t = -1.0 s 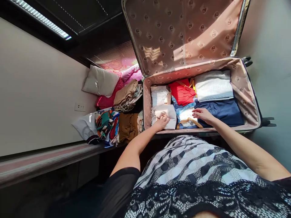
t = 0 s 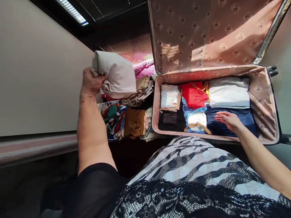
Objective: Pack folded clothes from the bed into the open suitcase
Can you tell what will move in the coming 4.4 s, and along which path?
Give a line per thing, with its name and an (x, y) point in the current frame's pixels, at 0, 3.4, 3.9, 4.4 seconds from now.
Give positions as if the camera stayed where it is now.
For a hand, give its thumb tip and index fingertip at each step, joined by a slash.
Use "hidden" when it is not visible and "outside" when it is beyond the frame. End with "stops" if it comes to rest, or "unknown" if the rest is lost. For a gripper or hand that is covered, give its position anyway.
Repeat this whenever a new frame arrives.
off-white folded garment: (116, 74) (131, 91) stops
light grey folded garment: (229, 93) (230, 120) (241, 124) (232, 121)
right hand: (218, 115)/(217, 114) (223, 131)/(220, 129) (225, 132)/(222, 132) (227, 132)/(222, 129)

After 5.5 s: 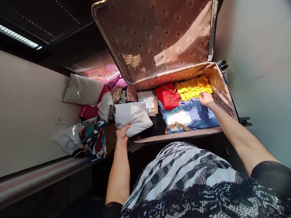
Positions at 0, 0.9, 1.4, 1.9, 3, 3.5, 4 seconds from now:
light grey folded garment: (133, 117) (133, 118) (133, 118) (133, 118) (132, 117) (133, 116) (147, 115)
yellow folded garment: (194, 88) (193, 88) (195, 86) (199, 89) (212, 96) (201, 110) (168, 99)
right hand: (198, 98)/(196, 95) (194, 96)/(197, 92) (189, 92)/(189, 89) unknown

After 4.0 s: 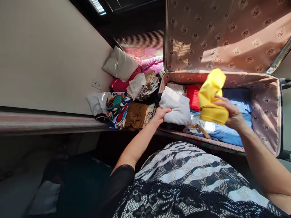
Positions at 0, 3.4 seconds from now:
light grey folded garment: (176, 107) (149, 80)
yellow folded garment: (213, 98) (138, 86)
left hand: (175, 111)/(171, 107) (182, 117)/(183, 112)
right hand: (209, 113)/(208, 105) (205, 120)/(205, 114)

